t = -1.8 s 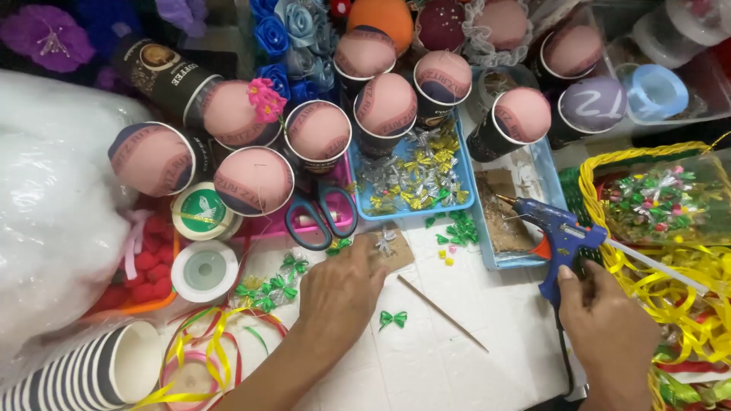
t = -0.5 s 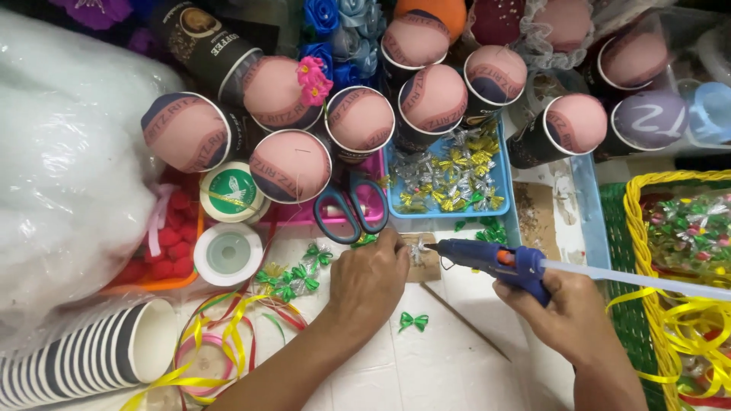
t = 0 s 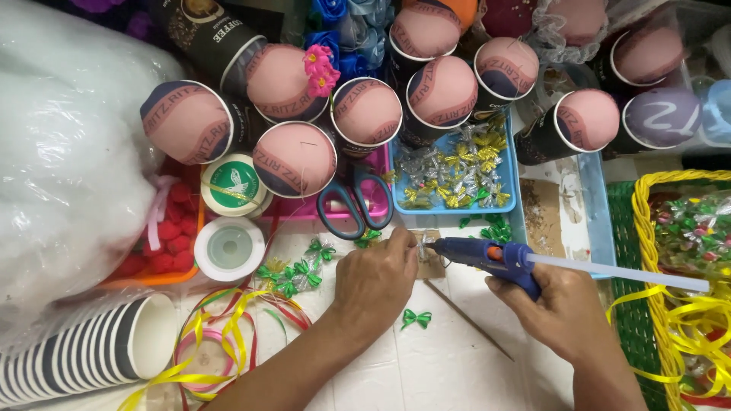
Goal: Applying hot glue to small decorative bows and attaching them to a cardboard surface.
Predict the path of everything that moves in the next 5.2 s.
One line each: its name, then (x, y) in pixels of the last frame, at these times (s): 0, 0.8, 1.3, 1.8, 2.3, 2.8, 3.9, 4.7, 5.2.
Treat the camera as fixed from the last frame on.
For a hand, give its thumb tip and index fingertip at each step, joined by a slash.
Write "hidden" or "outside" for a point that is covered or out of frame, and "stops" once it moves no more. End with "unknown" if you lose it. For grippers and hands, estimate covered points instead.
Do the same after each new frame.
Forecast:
right hand: (496, 285)/(522, 303) (495, 283)/(517, 293) (493, 280)/(524, 295) (493, 282)/(528, 299) (492, 285)/(515, 300) (492, 285)/(524, 302) (491, 288)/(513, 303) (493, 288)/(529, 309) (496, 290)/(500, 282)

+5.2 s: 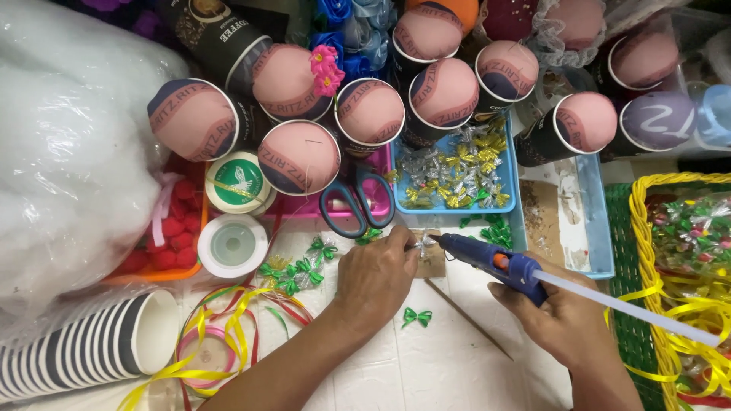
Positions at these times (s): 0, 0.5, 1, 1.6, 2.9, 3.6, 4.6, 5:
blue hot glue gun: (506, 266) (506, 267) (502, 264) (501, 264) (552, 261) (594, 240) stops
small green bow: (417, 317) (417, 317) (417, 317) (417, 317) (417, 317) (417, 317) (438, 308) (459, 319)
left hand: (416, 253)/(406, 244) (417, 251)/(409, 243) (418, 254)/(408, 246) (417, 254)/(407, 247) (417, 254)/(409, 244) (416, 258)/(413, 241) (419, 312)/(415, 318) (440, 329)/(439, 330)
right hand: (496, 289)/(500, 281) (497, 288)/(503, 289) (491, 285)/(504, 292) (490, 284)/(510, 297) (528, 285)/(536, 288) (594, 262)/(599, 259) (493, 328)/(500, 330) (485, 325)/(473, 316)

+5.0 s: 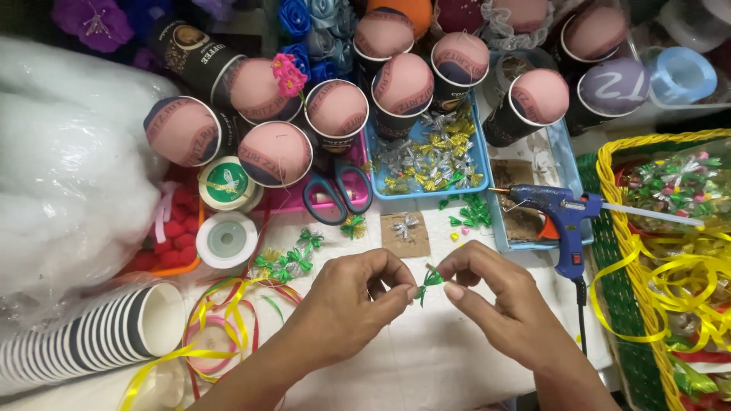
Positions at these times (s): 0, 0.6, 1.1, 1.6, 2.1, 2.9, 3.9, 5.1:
small green bow: (427, 283) (424, 296) (419, 279) (396, 255) (395, 249) (400, 280) stops
small silver bow: (404, 227) (404, 227) (404, 227) (404, 227) (404, 227) (406, 273) stops
small brown cardboard square: (404, 234) (404, 234) (404, 234) (404, 234) (405, 235) (403, 289) stops
thin wooden stick: (443, 278) (443, 278) (443, 278) (443, 278) (443, 278) (443, 278) (443, 278) (464, 293)
left hand: (409, 292)/(409, 294) (416, 275)/(415, 299) (405, 272)/(404, 287) (385, 254)/(382, 256) (385, 249)/(381, 245) (382, 279)/(385, 281) (390, 277)/(387, 281) (387, 276)/(382, 282)
right hand: (449, 284)/(441, 280) (445, 300)/(435, 296) (430, 282)/(429, 282) (434, 242)/(430, 241) (432, 233)/(423, 208) (436, 275)/(419, 250) (423, 284)/(428, 287) (452, 305)/(459, 292)

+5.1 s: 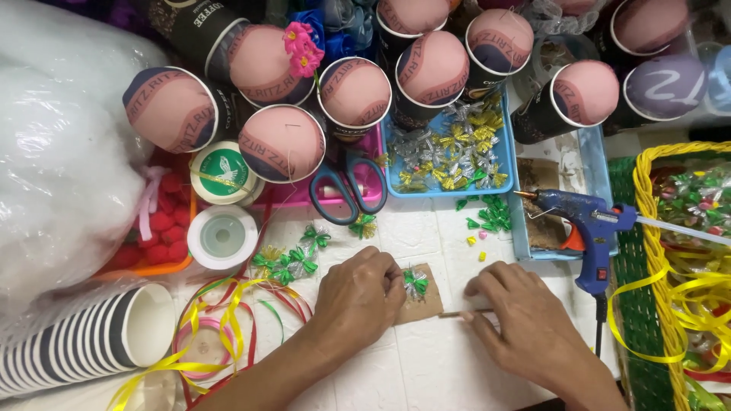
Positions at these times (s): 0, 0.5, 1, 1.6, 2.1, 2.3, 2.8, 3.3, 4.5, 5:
thin wooden stick: (485, 312) (511, 336) (514, 267) (466, 274) (465, 277) (465, 278) (469, 283) (470, 284) (466, 281) (464, 278)
right hand: (465, 315)/(472, 301) (512, 339)/(513, 338) (511, 266)/(491, 267) (469, 276)/(450, 275) (466, 278)/(450, 276) (467, 279)/(450, 276) (473, 284)/(455, 283) (469, 284)/(453, 283) (467, 281)/(451, 280) (465, 278)/(450, 278)

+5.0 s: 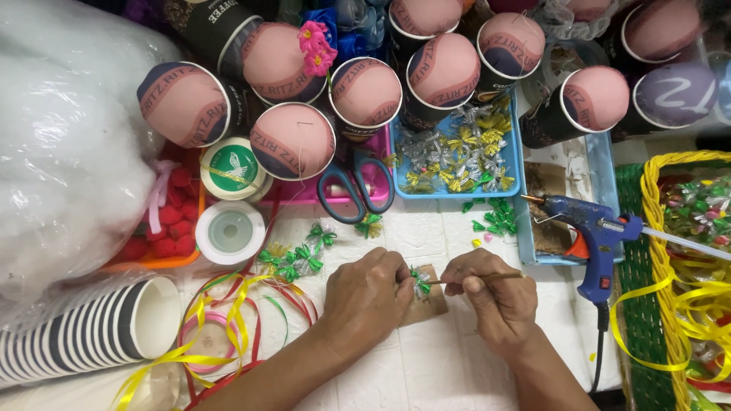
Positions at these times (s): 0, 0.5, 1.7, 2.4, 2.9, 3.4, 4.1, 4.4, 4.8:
small green bow: (419, 284) (420, 285) (420, 285) (422, 286) (425, 293) (430, 270) stops
small silver bow: (423, 282) (424, 282) (425, 283) (427, 286) (453, 324) (478, 302) stops
small brown cardboard square: (424, 298) (424, 298) (424, 298) (424, 298) (424, 298) (425, 285) (444, 288) (457, 290) (457, 290)
thin wooden stick: (474, 279) (474, 277) (477, 284) (477, 287) (569, 285) (570, 284) (555, 343) (553, 358) (605, 397)
left hand: (404, 280)/(400, 282) (404, 280)/(399, 282) (406, 280)/(400, 283) (404, 282)/(401, 285) (404, 284)/(399, 280) (414, 313)/(402, 257) (460, 242)/(469, 231) (480, 276)/(536, 267) (486, 238)/(482, 235)
right hand: (472, 279)/(456, 279) (472, 277)/(455, 279) (472, 284)/(457, 284) (469, 287)/(455, 287) (581, 286)/(560, 279) (581, 287)/(564, 279) (554, 344)/(532, 328) (554, 364)/(526, 343) (607, 392)/(569, 364)

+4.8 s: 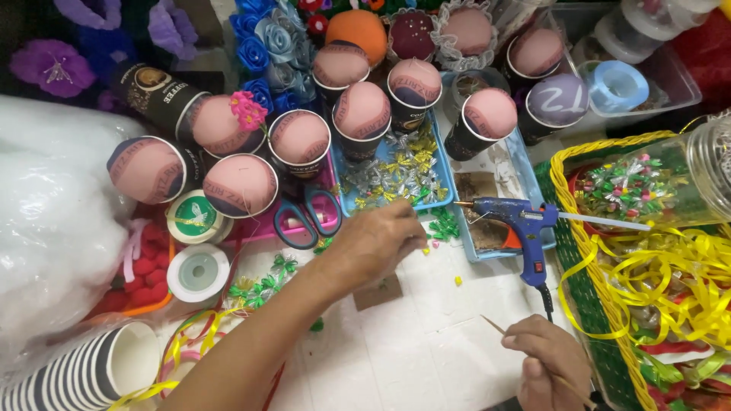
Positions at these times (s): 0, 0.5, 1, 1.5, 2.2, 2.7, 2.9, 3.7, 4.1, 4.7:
small green bow: (369, 275) (369, 275) (375, 270) (356, 294) (346, 265) (346, 265) (346, 265) hidden hidden hidden
thin wooden stick: (537, 363) (543, 333) (492, 312) (487, 305) (451, 306) (456, 303) (459, 302) (457, 296) (431, 279) (412, 282)
left hand: (423, 242)/(420, 240) (186, 99)/(199, 97) (380, 281)/(365, 262) (349, 283)/(341, 292) (334, 244)/(317, 240) (327, 189)/(333, 188) (345, 174)/(339, 184) (359, 253)/(364, 254) (370, 263)/(377, 259) (362, 260)/(370, 257)
right hand: (533, 357)/(508, 341) (539, 324)/(517, 314) (481, 302)/(468, 302) (476, 294)/(467, 296) (448, 307)/(436, 305) (453, 304)/(439, 304) (456, 302)/(441, 303) (453, 296)/(441, 295) (415, 275)/(409, 277) (384, 279)/(386, 293)

